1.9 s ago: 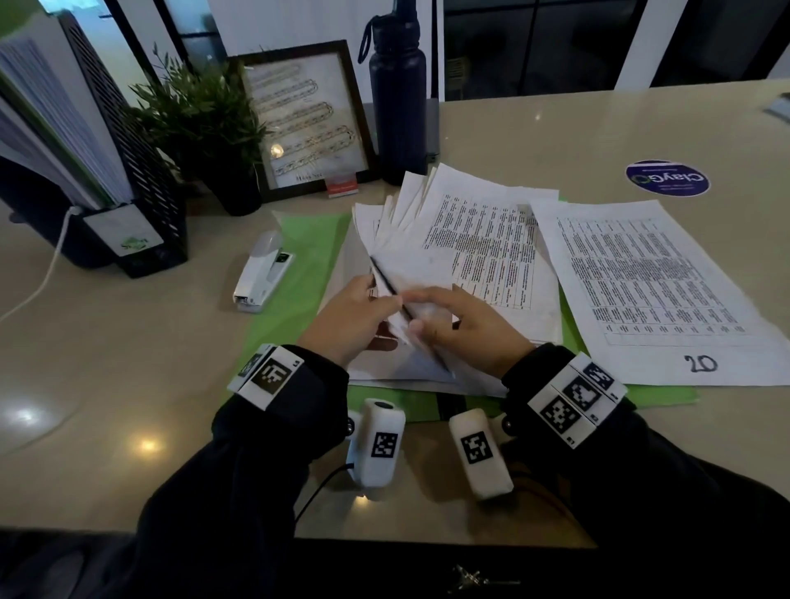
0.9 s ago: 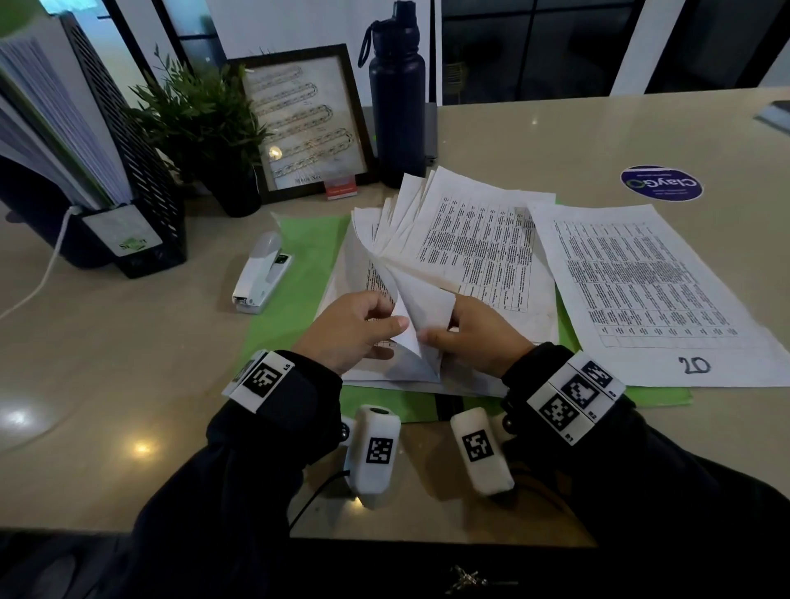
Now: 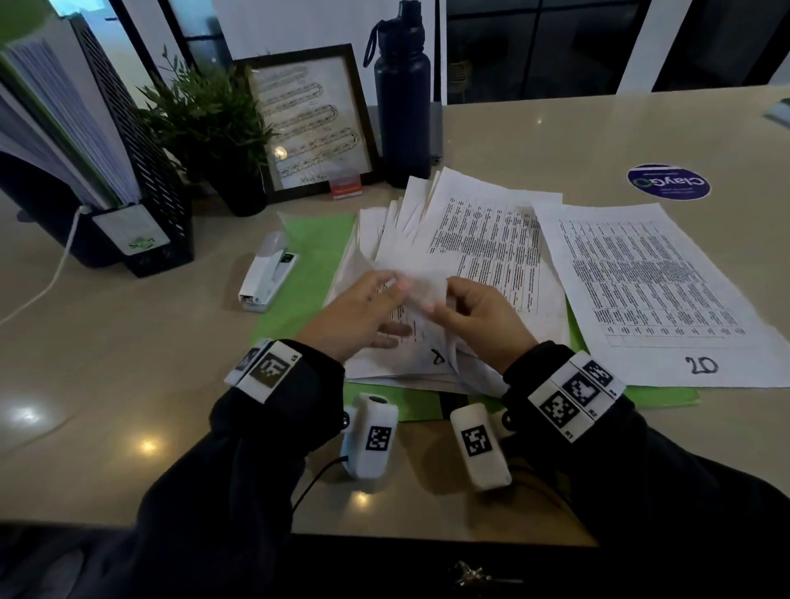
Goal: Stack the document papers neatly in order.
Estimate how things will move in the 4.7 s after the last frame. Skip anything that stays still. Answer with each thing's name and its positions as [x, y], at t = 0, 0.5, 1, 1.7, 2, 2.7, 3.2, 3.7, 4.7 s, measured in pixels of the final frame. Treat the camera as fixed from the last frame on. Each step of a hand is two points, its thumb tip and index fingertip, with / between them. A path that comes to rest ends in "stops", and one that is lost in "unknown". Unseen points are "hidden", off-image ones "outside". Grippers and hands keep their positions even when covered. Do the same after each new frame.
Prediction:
left hand: [408, 278]/[403, 274] [409, 298]/[381, 266] [412, 305]/[394, 278] [367, 316]/[387, 321] [384, 310]/[391, 323] [373, 302]/[342, 318] [393, 272]/[392, 303] [414, 285]/[404, 279] [432, 296]/[422, 279]
right hand: [416, 304]/[422, 304] [428, 357]/[400, 294] [428, 335]/[410, 312] [502, 269]/[493, 259] [481, 275]/[467, 300] [480, 282]/[462, 252] [438, 310]/[424, 313] [430, 306]/[424, 316] [422, 306]/[421, 292]

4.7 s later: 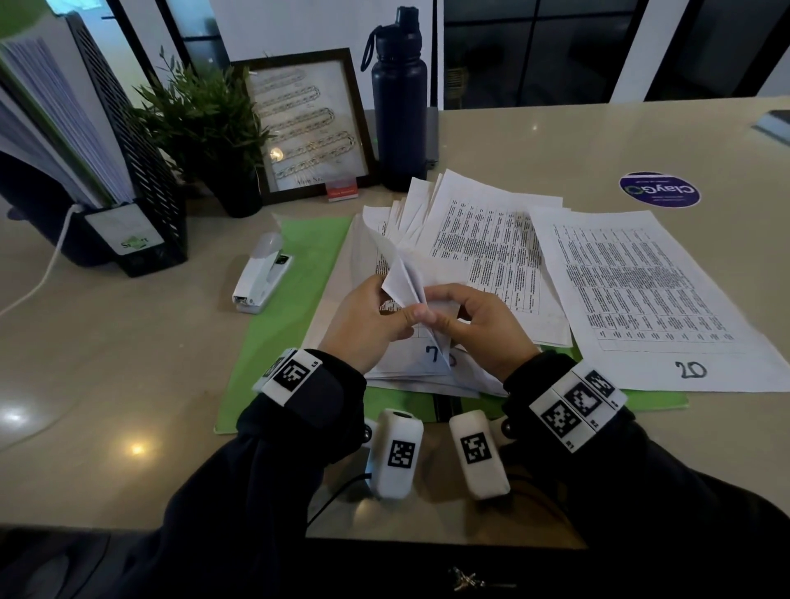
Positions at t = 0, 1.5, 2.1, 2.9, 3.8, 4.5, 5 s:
left hand: [427, 300]/[416, 283] [359, 303]/[372, 298] [418, 316]/[413, 319] [427, 323]/[420, 313] [406, 320]/[393, 330] [431, 335]/[424, 339] [339, 341]/[333, 346]
right hand: [417, 309]/[416, 295] [476, 283]/[501, 229] [430, 313]/[422, 318] [426, 343]/[417, 321] [428, 327]/[432, 331] [427, 316]/[437, 317] [508, 257]/[499, 254]

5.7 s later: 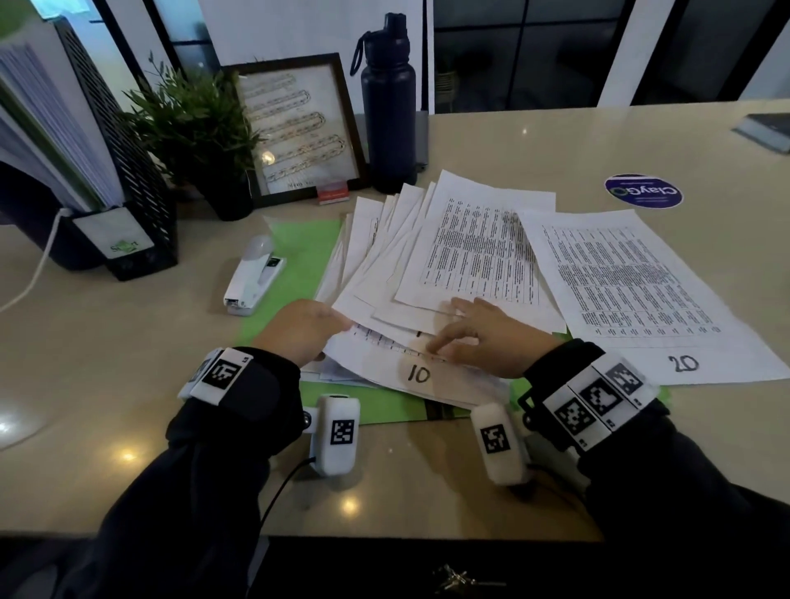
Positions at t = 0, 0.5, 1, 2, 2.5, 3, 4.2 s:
left hand: [346, 317]/[351, 325] [345, 322]/[345, 329] [352, 316]/[351, 320] [340, 275]/[355, 328] [355, 261]/[348, 263] [363, 298]/[374, 301] [333, 290]/[338, 281]
right hand: [438, 350]/[422, 348] [464, 312]/[455, 287] [448, 343]/[449, 304] [432, 303]/[434, 319] [448, 301]/[447, 271] [429, 389]/[419, 307] [410, 379]/[393, 320]

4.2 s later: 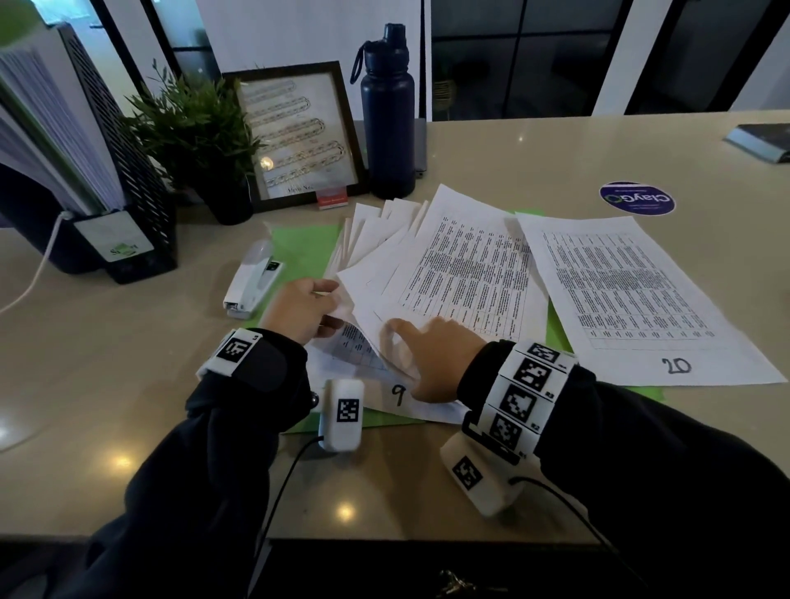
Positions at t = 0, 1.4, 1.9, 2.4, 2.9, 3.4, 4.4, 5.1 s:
stack of numbered printed papers: [439, 291] [426, 299] [428, 302] [430, 304] [436, 297] [436, 295] [434, 297] [423, 298]
left hand: [333, 294]/[337, 285] [348, 264]/[362, 297] [338, 285]/[369, 291] [371, 258]/[364, 284] [367, 287]/[386, 257] [367, 270]/[364, 249] [346, 294]/[343, 282] [341, 319]/[330, 344]
right hand: [409, 383]/[392, 324] [425, 263]/[436, 282] [405, 300]/[429, 305] [389, 293]/[374, 295] [396, 375]/[398, 295] [392, 354]/[392, 300] [415, 392]/[388, 330] [423, 352]/[421, 322]

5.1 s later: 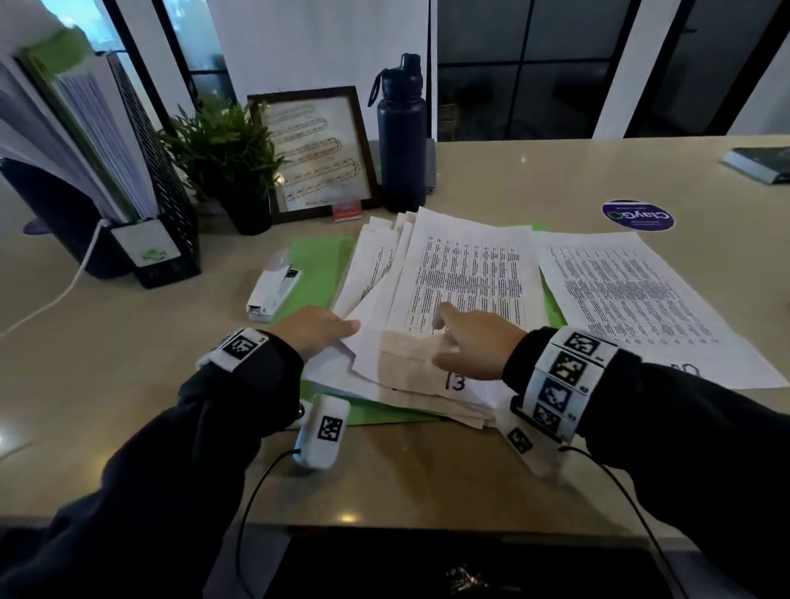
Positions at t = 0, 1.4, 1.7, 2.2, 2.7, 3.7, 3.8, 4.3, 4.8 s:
stack of numbered printed papers: [434, 305] [438, 304] [434, 308] [447, 306] [464, 291] stops
printed sheet numbered 19: hidden [377, 312] [414, 325] [372, 296] [337, 167] [637, 58] [609, 147] [593, 271] [632, 290]
left hand: [359, 322]/[348, 346] [344, 291]/[341, 298] [335, 311]/[329, 320] [296, 259]/[299, 271] [323, 131]/[328, 98] [553, 138]/[547, 155] [562, 224]/[563, 231] [575, 329]/[573, 346] [588, 340]/[583, 347]
right hand: [437, 354]/[435, 326] [485, 359]/[461, 332] [521, 303]/[512, 310] [495, 323]/[465, 327] [483, 271]/[440, 326] outside/[787, 56] [718, 182]/[698, 184] [732, 286]/[722, 280] [758, 344]/[747, 351]

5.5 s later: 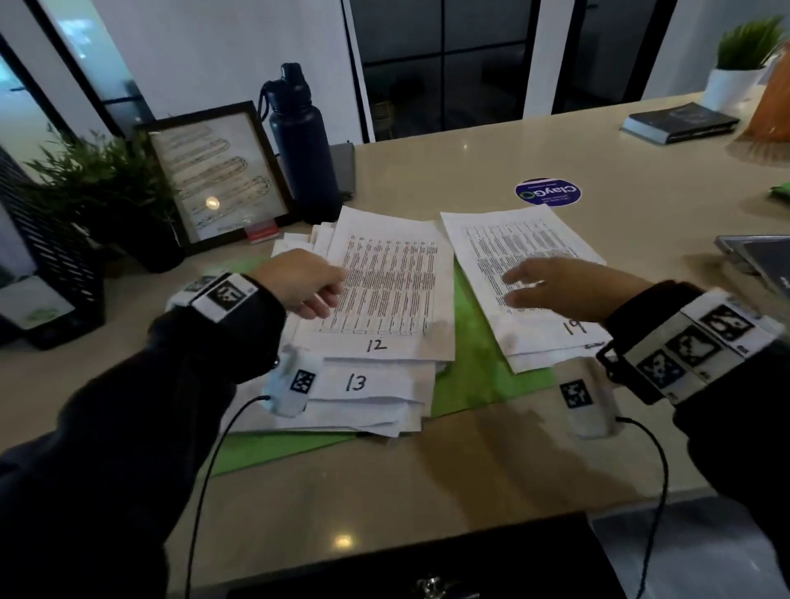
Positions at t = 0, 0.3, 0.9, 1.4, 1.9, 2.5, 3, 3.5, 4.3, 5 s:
stack of numbered printed papers: [364, 319] [364, 319] [337, 312] [335, 323] [361, 301] [350, 304] [360, 302] [369, 295] [370, 301] [347, 306]
left hand: [345, 271]/[341, 293] [252, 333]/[247, 343] [260, 318]/[271, 322] [246, 390]/[258, 398] [320, 300]/[324, 280] [312, 313]/[304, 344] [326, 302]/[329, 299] [369, 319]/[343, 291] [303, 341]/[295, 335] unknown
right hand: [501, 300]/[501, 280] [362, 407]/[342, 347] [343, 425]/[327, 342] [358, 444]/[330, 364] [364, 325]/[370, 341] [371, 331]/[386, 353] [368, 322]/[371, 340] [344, 349]/[354, 329] [384, 330]/[385, 321] [333, 378]/[330, 361]

